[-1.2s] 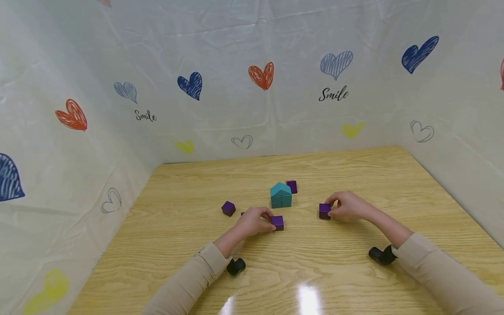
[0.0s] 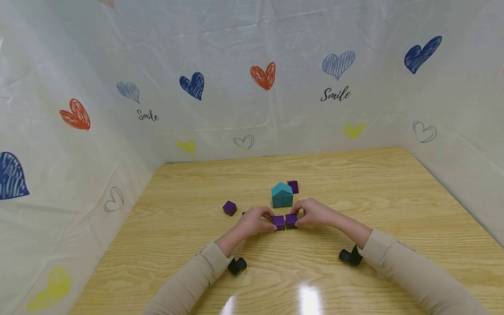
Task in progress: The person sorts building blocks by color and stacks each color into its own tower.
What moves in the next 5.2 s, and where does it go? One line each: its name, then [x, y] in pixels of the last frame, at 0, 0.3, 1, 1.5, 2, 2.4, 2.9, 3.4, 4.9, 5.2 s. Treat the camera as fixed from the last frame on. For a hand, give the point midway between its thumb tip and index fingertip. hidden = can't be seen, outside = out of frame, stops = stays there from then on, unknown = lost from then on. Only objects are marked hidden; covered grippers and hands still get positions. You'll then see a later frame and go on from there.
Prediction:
purple cube block: [243, 214] [243, 214] [243, 214] [243, 214] [243, 214] [243, 214] [246, 216] [248, 218] [265, 211] [274, 211]
left hand: [274, 225] [274, 225] [274, 225] [274, 225] [274, 224] [275, 224] [266, 211] [247, 218] [262, 213] [272, 213]

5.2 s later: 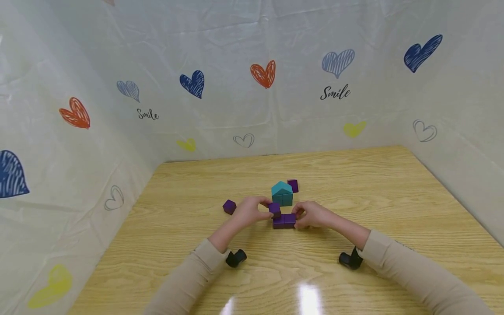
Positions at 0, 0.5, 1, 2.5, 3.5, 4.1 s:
purple cube block: [274, 210] [287, 211] stops
left hand: [272, 211] [284, 212] [287, 214] [259, 199] [229, 206] [230, 208]

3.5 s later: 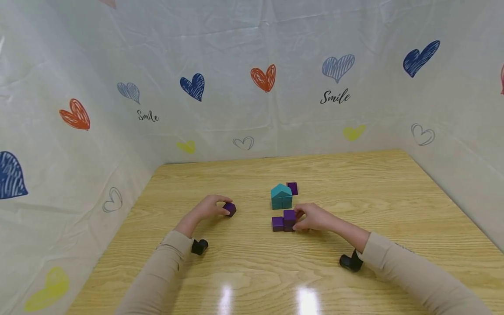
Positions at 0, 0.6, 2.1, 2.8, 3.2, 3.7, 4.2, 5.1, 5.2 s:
purple cube block: [229, 209] [231, 211] [271, 214] [278, 217] stops
left hand: [227, 208] [228, 210] [271, 216] [277, 219] [275, 221] [273, 225] stops

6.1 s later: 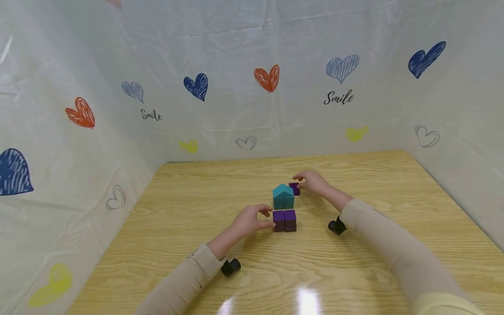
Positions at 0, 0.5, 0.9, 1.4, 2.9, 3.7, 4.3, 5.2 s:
purple triangular block: [295, 189] [295, 190] [298, 191] [300, 189] [304, 183] [295, 196] [281, 212] [283, 212]
right hand: [294, 183] [295, 186] [295, 189] [299, 188] [305, 184] [295, 198] [281, 214] [291, 218]

